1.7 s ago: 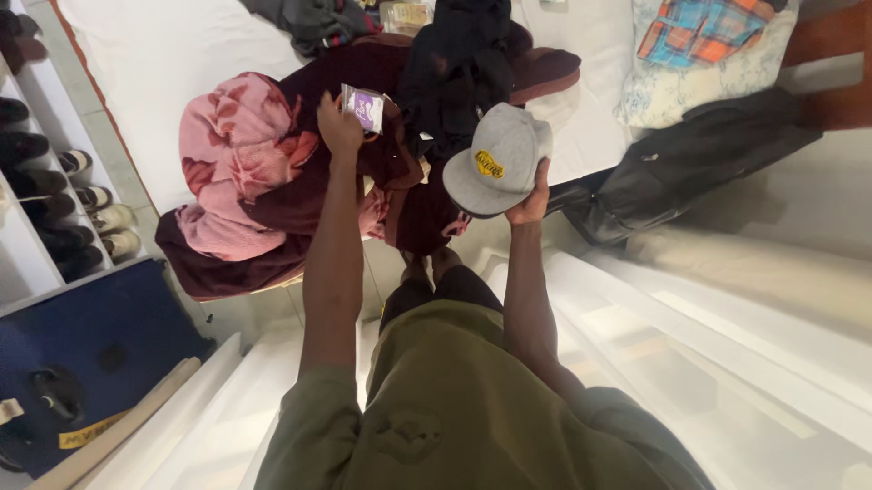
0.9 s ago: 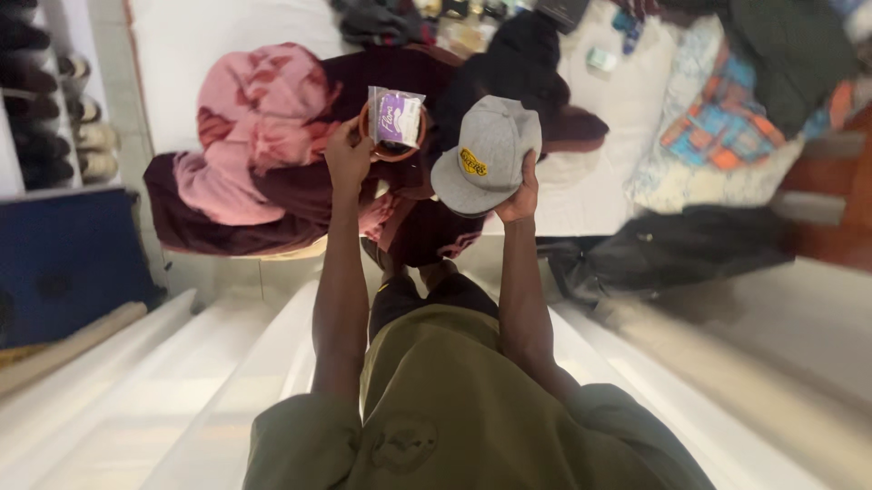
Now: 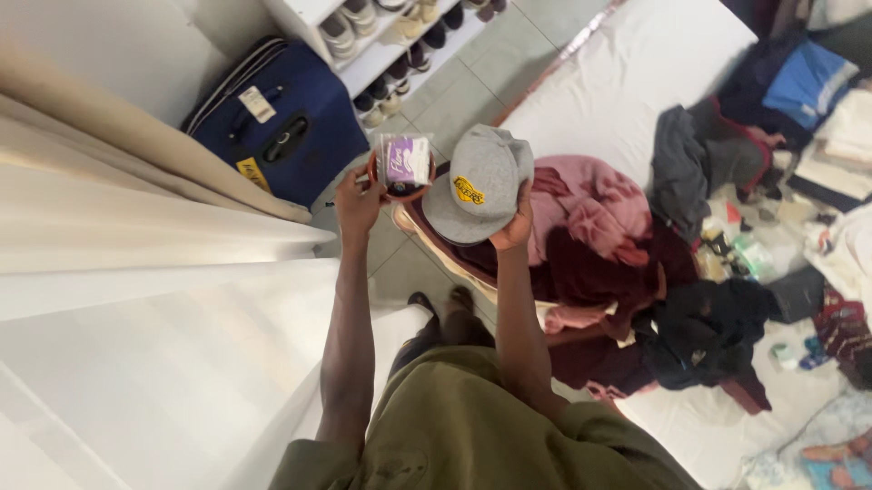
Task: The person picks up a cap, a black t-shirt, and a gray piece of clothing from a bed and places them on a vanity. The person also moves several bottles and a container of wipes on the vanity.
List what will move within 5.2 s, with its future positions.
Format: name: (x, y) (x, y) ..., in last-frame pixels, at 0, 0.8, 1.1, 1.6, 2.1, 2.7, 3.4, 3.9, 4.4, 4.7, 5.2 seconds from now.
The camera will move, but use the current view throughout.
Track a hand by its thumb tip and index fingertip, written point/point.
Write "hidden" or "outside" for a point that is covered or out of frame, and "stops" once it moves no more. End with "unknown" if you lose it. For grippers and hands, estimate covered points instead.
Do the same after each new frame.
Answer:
gray cap with yellow logo: (478, 184) outside outside outside outside outside outside outside stops
brown bowl with purple wipes packet: (403, 166) (305, 40) (295, 17) (259, 82) stops
left hand: (380, 182)/(373, 163) (280, 36)/(269, 31) (272, 9)/outside outside outside outside outside outside outside outside/(516, 10) (424, 105)/(426, 112)
right hand: (529, 183)/(507, 164) (407, 53)/(388, 38) (394, 17)/(376, 0) outside outside outside outside outside outside (492, 29)/(505, 35) (405, 125)/(418, 133)

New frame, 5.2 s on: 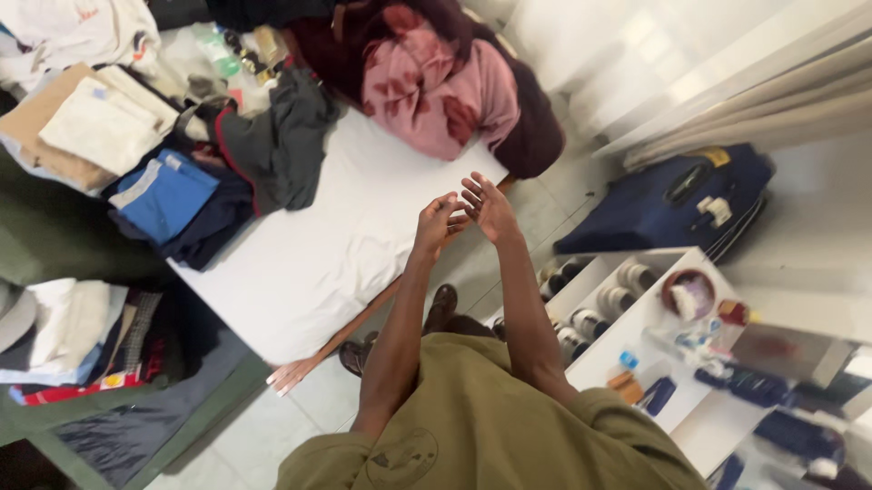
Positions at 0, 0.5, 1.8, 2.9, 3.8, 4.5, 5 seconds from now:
black t-shirt with yellow print: (252, 69) (252, 69) (252, 69) (252, 69) (252, 69) outside outside
left hand: (453, 199)/(457, 195) (523, 100)/(528, 97) outside outside outside outside outside
right hand: (486, 181)/(474, 174) (549, 96)/(538, 93) outside outside outside outside outside

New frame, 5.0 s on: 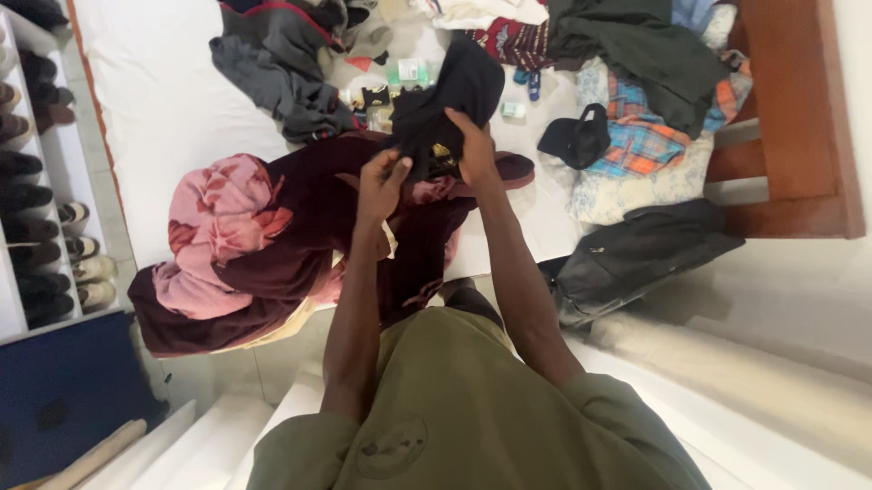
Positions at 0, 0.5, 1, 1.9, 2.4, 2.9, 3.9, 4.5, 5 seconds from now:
black t-shirt with yellow print: (447, 112) (560, 314) (437, 168) (415, 66) (426, 99) (431, 138) (430, 103) (402, 75) (435, 115)
left hand: (410, 159)/(410, 155) outside (290, 101)/(298, 110) (222, 52)/(213, 67) (335, 117)/(328, 110) (298, 119)/(311, 119) (243, 98)/(241, 88) (451, 133)/(436, 73) (391, 116)/(394, 119)
right hand: (454, 114)/(453, 104) (583, 157)/(581, 146) (556, 124)/(585, 67) outside (572, 35)/(549, 34) (549, 84)/(536, 92) outside (422, 48)/(418, 37) (459, 82)/(462, 60)

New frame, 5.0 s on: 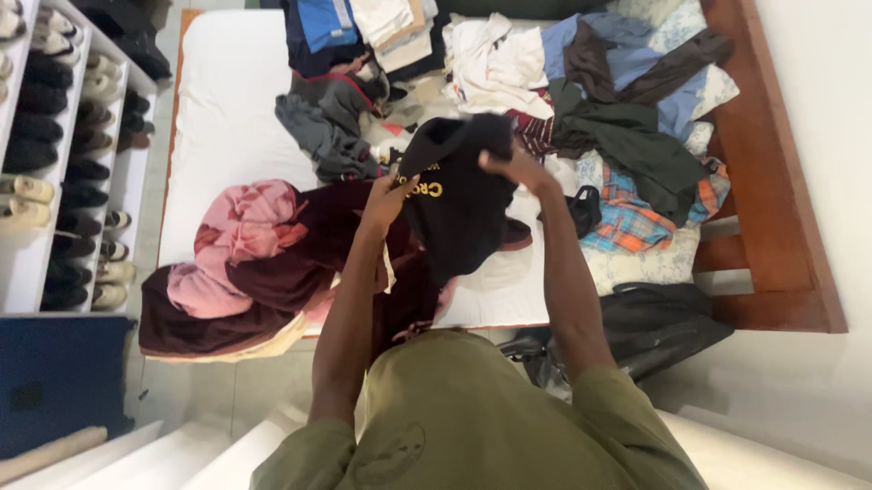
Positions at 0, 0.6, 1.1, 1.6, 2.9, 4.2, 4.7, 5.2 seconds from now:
black t-shirt with yellow print: (456, 188) (415, 197) (417, 269) (242, 88) (277, 132) stops
gray garment with red trim: (330, 122) (330, 122) (330, 122) (330, 122) (375, 211) (480, 179) (477, 182) (417, 229)
left hand: (419, 182)/(421, 185) (377, 210)/(367, 215) (367, 253)/(353, 246) (206, 106)/(165, 94) (366, 210)/(365, 207) (448, 191)/(445, 177) (433, 149)/(429, 167) (380, 217)/(371, 234)
right hand: (483, 164)/(487, 147) (451, 194)/(463, 181) (434, 252)/(436, 229) (305, 92)/(316, 63) (382, 186)/(374, 180) (525, 122)/(511, 110) (567, 102)/(559, 111) (472, 219)/(474, 214)

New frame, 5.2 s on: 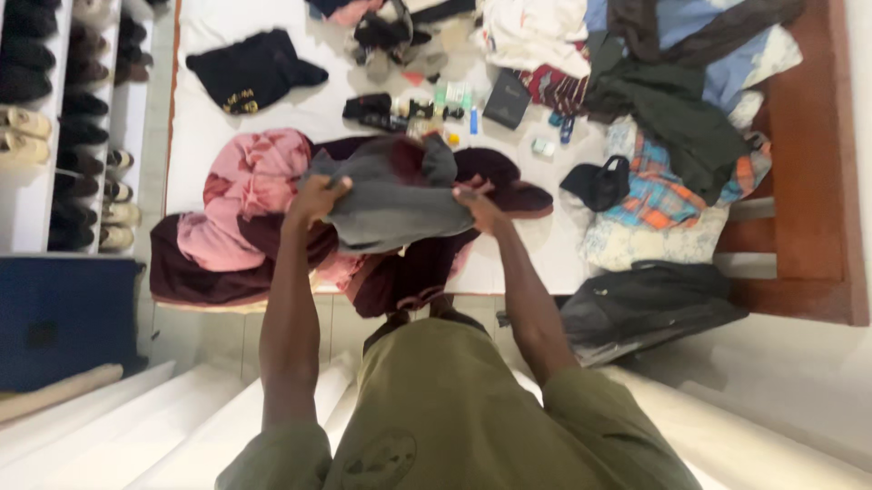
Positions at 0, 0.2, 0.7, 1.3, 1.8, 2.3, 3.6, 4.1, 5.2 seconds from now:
gray garment with red trim: (391, 197) (404, 208) (415, 187) (413, 161) (407, 137) (390, 121) (290, 106) (356, 193) (263, 129)
left hand: (349, 183)/(341, 200) (340, 159)/(329, 181) (341, 160)/(345, 166) (302, 144)/(308, 143) (275, 120)/(269, 119) (433, 183)/(428, 122) (206, 89)/(213, 96) (293, 201)/(344, 199) (447, 185)/(446, 182)
right hand: (449, 189)/(454, 185) (485, 170)/(483, 167) (504, 160)/(496, 157) (529, 133)/(516, 130) (556, 96)/(564, 64) (422, 94)/(431, 71) (335, 98)/(337, 69) (366, 188)/(373, 174) (477, 192)/(484, 188)

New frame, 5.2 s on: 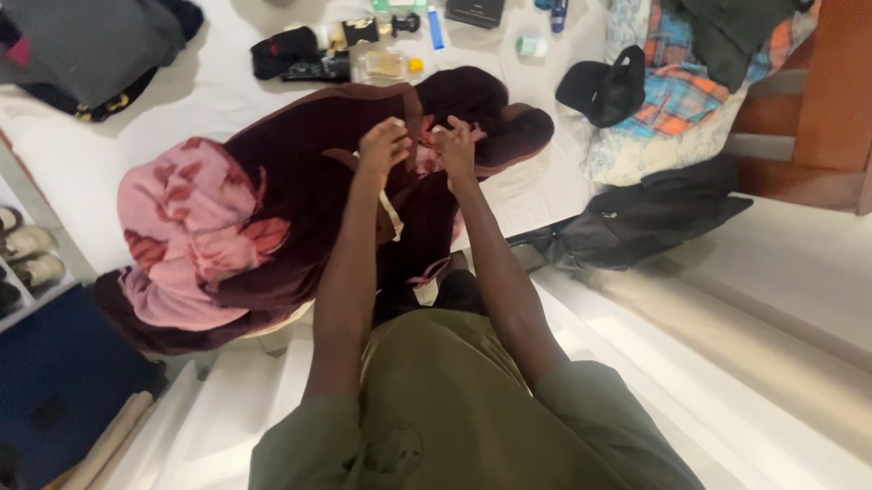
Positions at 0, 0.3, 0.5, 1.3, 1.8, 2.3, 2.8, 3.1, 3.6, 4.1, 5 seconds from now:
black box with gold ring: (476, 11) (476, 11) (476, 11) (485, 4) (506, 2) (450, 137) (345, 401) outside outside outside outside
black and gold perfume bottle: (373, 30) (373, 30) (373, 30) (407, 11) (441, 4) (464, 237) outside outside outside outside outside
left hand: (400, 125)/(398, 115) (463, 91)/(449, 75) (465, 57)/(449, 37) (379, 39)/(377, 19) (427, 49)/(415, 21) (467, 233)/(440, 203) (433, 417)/(384, 415) (372, 477)/(325, 477) outside outside outside
right hand: (440, 124)/(446, 110) (482, 73)/(490, 67) (495, 31)/(501, 30) (479, 34)/(487, 31) (492, 59)/(494, 46) (460, 191)/(447, 149) (407, 365)/(368, 341) (354, 415)/(296, 402) (191, 469)/(125, 469) outside outside

